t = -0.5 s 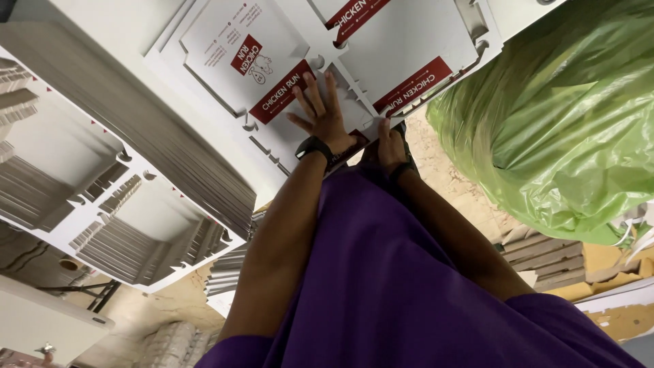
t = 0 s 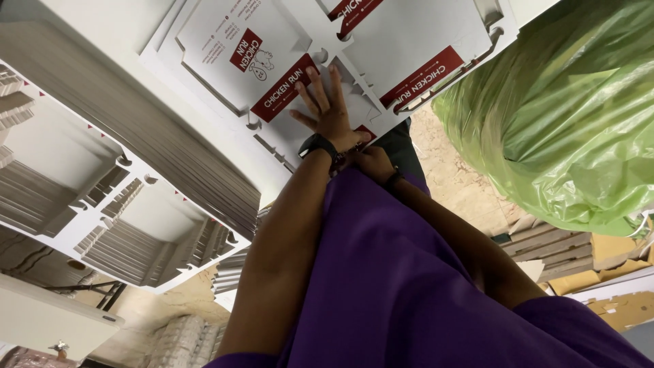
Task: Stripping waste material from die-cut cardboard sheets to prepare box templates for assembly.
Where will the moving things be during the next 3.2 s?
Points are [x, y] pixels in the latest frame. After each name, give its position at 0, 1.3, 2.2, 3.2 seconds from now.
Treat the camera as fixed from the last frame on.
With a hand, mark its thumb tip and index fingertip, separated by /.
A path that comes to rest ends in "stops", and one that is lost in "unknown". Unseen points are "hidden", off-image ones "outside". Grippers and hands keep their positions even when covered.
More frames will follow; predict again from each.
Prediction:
right hand: [349, 155]/[356, 166] [347, 156]/[350, 163] [372, 155]/[358, 172] [392, 110]/[392, 136]

